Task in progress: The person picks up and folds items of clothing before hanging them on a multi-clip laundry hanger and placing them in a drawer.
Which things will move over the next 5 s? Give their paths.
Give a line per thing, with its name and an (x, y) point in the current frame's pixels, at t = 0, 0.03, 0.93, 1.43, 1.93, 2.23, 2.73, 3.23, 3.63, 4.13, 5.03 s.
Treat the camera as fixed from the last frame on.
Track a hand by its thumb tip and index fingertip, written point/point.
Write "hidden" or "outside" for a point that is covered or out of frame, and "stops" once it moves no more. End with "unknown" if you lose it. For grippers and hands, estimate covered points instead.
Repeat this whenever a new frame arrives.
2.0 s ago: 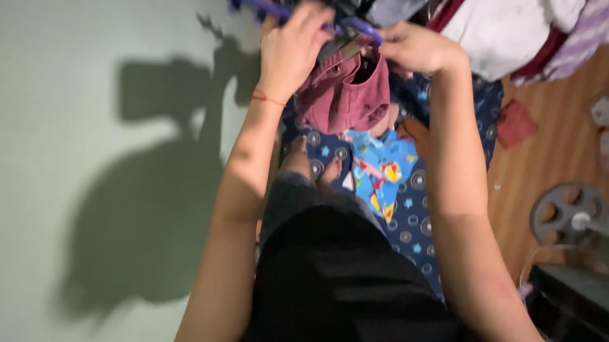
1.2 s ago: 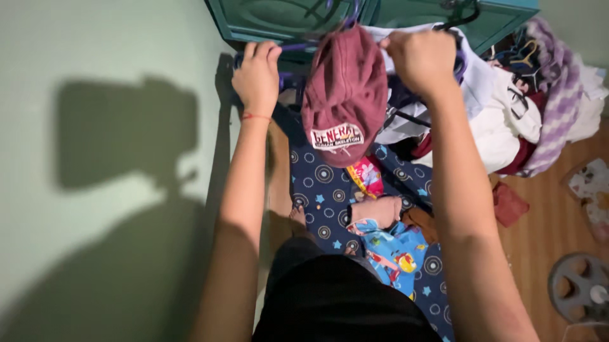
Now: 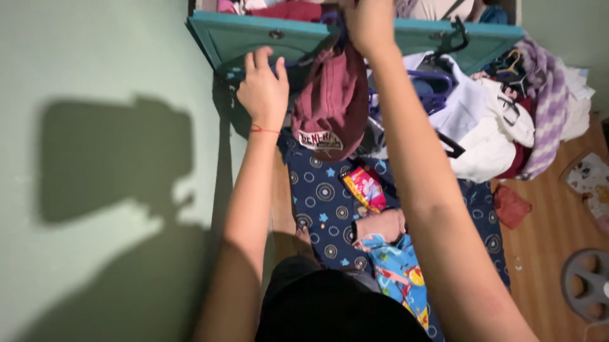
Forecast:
purple multi-clip hanger: hidden hidden (376, 61) (376, 61) (376, 61) (376, 61) (376, 61) (376, 61) (376, 61) (354, 60) (350, 33)
maroon cap: hidden hidden (336, 90) (336, 90) (336, 90) (336, 90) (336, 90) (336, 90) (336, 90) (329, 91) (340, 60)
dark blue fabric strip: hidden hidden (289, 103) (276, 58) (262, 5) (259, 7) (258, 16) (262, 35) (277, 27) (296, 17) hidden
teal plastic drawer: (266, 36) (266, 36) (266, 36) (266, 36) (266, 36) (266, 36) (266, 36) (266, 36) (266, 36) (261, 28) (265, 2)
teal plastic drawer: (438, 40) (438, 40) (438, 40) (438, 40) (438, 40) (438, 40) (438, 40) (438, 40) (438, 40) (438, 40) (436, 13)
left hand: (282, 60)/(269, 54) (284, 53)/(272, 47) outside outside outside outside outside outside (303, 22)/(284, 12) (302, 17)/(291, 7) outside

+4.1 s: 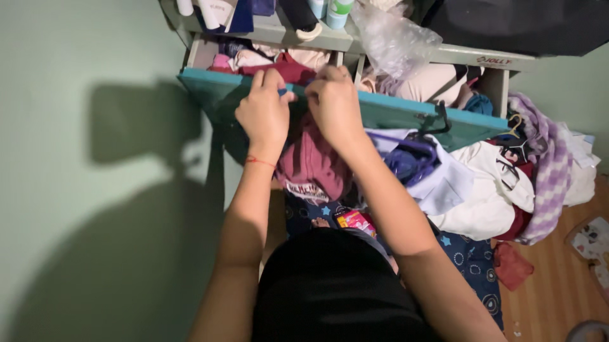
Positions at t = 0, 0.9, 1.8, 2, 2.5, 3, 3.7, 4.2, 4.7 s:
purple multi-clip hanger: (333, 147) (327, 128) (327, 128) hidden hidden hidden hidden hidden hidden
maroon cap: (312, 163) (328, 130) (328, 130) (328, 130) hidden hidden hidden hidden hidden
dark blue fabric strip: (284, 93) hidden (320, 170) (326, 208) (344, 302) (329, 307) (298, 294) (304, 291) (316, 285)
teal plastic drawer: (252, 95) (261, 69) hidden hidden hidden hidden hidden hidden hidden
teal plastic drawer: (426, 119) (426, 98) hidden hidden hidden hidden hidden hidden hidden
left hand: (290, 92)/(279, 85) (312, 69)/(295, 70) (324, 147)/(327, 143) (342, 209)/(343, 188) (325, 284)/(330, 278) (308, 309)/(313, 296) (303, 291)/(299, 299) (302, 297)/(306, 291) (318, 295)/(320, 284)
right hand: (313, 97)/(309, 90) (429, 91)/(446, 90) (351, 181)/(355, 167) (327, 221)/(328, 208) (359, 308)/(363, 302) (342, 314)/(344, 304) (313, 275)/(310, 269) (312, 275)/(314, 271) (330, 287)/(333, 288)

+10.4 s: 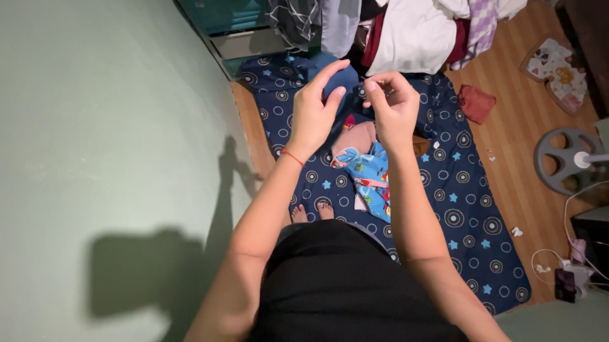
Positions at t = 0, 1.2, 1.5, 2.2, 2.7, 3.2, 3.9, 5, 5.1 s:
dark blue fabric strip: (338, 85) (367, 70) (359, 74) (361, 103) (365, 104) (351, 120) (357, 123) (346, 125) (346, 125)
small gold pin: hidden hidden (382, 72) hidden hidden (365, 91) (371, 91) (356, 91) (356, 92)
left hand: (340, 89)/(343, 61) (352, 93)/(373, 72) (331, 90)/(334, 78) (368, 88)/(359, 82) (366, 84)/(368, 73) (358, 84)/(363, 74) (362, 89)/(370, 79) (348, 91)/(348, 78) (347, 90)/(346, 79)
right hand: (368, 83)/(368, 83) (364, 85)/(369, 80) (380, 70)/(388, 73) (378, 81)/(382, 80) (375, 86)/(380, 85) (367, 90)/(370, 84) (374, 92)/(381, 89) (358, 95)/(367, 93) (357, 95)/(366, 94)

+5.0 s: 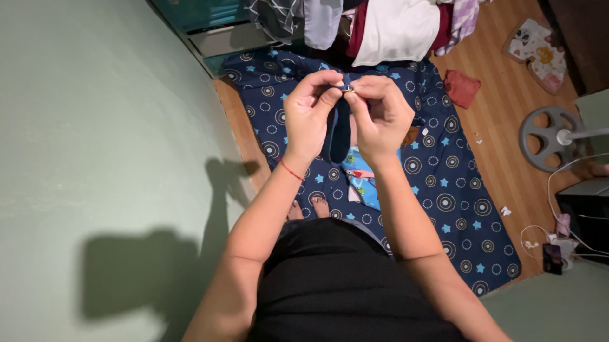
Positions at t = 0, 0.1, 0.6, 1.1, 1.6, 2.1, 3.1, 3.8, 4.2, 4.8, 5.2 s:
dark blue fabric strip: (339, 125) (339, 125) (333, 121) (338, 121) (329, 119) (328, 29) outside outside outside outside outside
small gold pin: (347, 90) (347, 91) (348, 93) (352, 93) (336, 85) outside outside outside outside outside outside
left hand: (339, 90)/(338, 76) (338, 88)/(336, 77) (337, 87)/(339, 75) (339, 90)/(339, 82) (331, 79)/(341, 68) outside outside outside outside outside outside
right hand: (350, 94)/(359, 92) (349, 94)/(358, 92) (354, 90)/(359, 89) (363, 83)/(366, 92) (341, 80)/(346, 90) outside outside outside outside outside outside

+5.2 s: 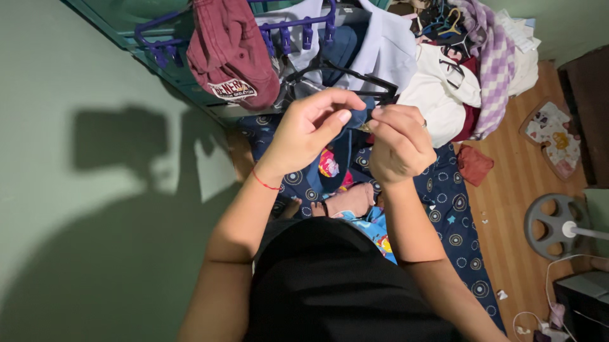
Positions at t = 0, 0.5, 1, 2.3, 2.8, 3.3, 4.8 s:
dark blue fabric strip: (338, 147) (330, 164) (336, 149) (346, 127) (331, 97) (332, 94) (389, 105)
small gold pin: (367, 126) (369, 130) (361, 114) (349, 135) hidden hidden hidden
pale blue shirt on black hanger: (374, 52) (374, 52) (374, 52) (374, 52) (377, 71) (390, 65) (459, 152)
left hand: (349, 115)/(359, 104) (353, 126)/(362, 117) (343, 111)/(353, 106) (359, 95)/(365, 98) (330, 87)/(340, 76) (319, 88)/(333, 66) (422, 49)/(413, 40)
right hand: (370, 117)/(374, 122) (381, 119)/(379, 124) (361, 116)/(367, 114) (359, 135)/(354, 119) (352, 13)/outside (357, 19)/(367, 16) (415, 91)/(420, 84)

